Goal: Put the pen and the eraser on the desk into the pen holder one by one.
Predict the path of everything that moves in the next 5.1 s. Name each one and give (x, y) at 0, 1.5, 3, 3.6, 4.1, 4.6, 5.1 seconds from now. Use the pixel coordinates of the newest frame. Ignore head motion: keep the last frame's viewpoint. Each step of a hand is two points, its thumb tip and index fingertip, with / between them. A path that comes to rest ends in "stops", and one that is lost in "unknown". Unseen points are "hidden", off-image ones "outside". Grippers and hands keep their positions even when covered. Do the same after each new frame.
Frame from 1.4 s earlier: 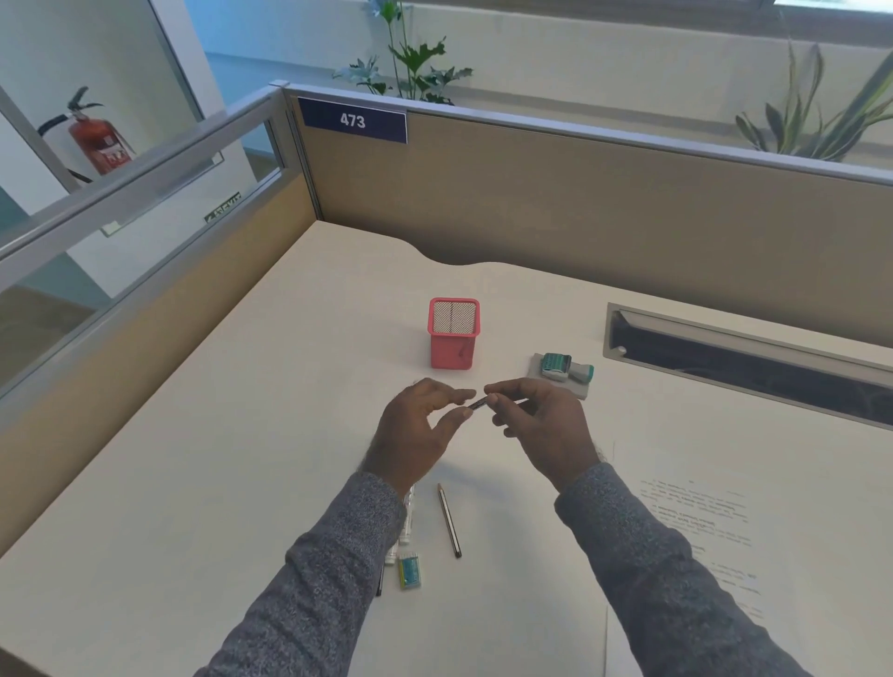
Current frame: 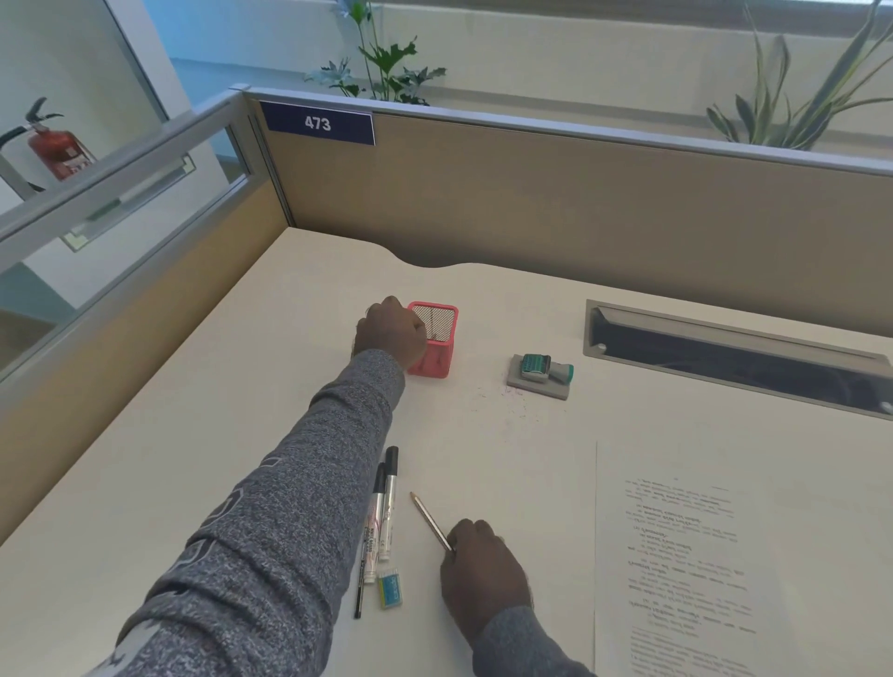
striped pencil: (434, 526) (420, 330) hidden hidden hidden hidden hidden
blue and yellow eraser: (389, 590) (389, 590) (469, 419) (430, 315) (435, 336) (440, 356) (440, 356)
white marker with black cap: (388, 504) (388, 504) (388, 504) (388, 504) (388, 504) (396, 498) (426, 440)
left hand: (416, 324)/(406, 324) (412, 308)/(416, 309) (461, 406)/(467, 399) (428, 323)/(428, 319) (415, 309)/(416, 313) (378, 364)/(380, 368) (410, 390)/(417, 385)
right hand: (460, 545)/(454, 535) (388, 627)/(392, 582) (479, 424)/(472, 420) (487, 504)/(474, 495) (410, 548)/(399, 525) (406, 529)/(403, 520) (451, 470)/(454, 464)

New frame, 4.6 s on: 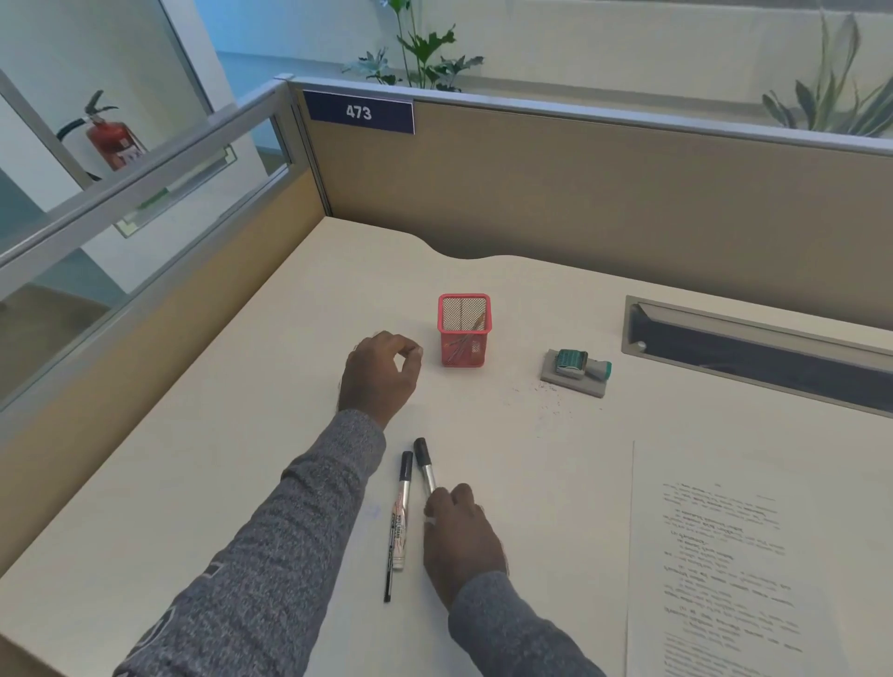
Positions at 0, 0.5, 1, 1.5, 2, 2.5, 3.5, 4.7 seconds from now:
white marker with black cap: (431, 487) (465, 430) (458, 289) (463, 323) (460, 333) hidden hidden hidden
white marker with black cap: (402, 511) (402, 511) (402, 511) (411, 507) (472, 475) (506, 391) (454, 309) hidden
black striped pencil: (391, 554) (391, 554) (391, 554) (391, 554) (391, 554) (391, 554) (403, 548) (494, 354)
left hand: (414, 354)/(416, 358) (447, 380)/(453, 376) (456, 277)/(456, 270) (462, 307)/(465, 299) (452, 322)/(454, 315) (489, 340)/(496, 338) (456, 304)/(455, 306) (482, 334)/(488, 329)
right hand: (437, 518)/(434, 509) (486, 462)/(489, 456) (468, 512)/(456, 494) (412, 541)/(413, 525) (482, 503)/(476, 490) (522, 421)/(528, 404) (408, 650)/(409, 599) (538, 401)/(545, 386)

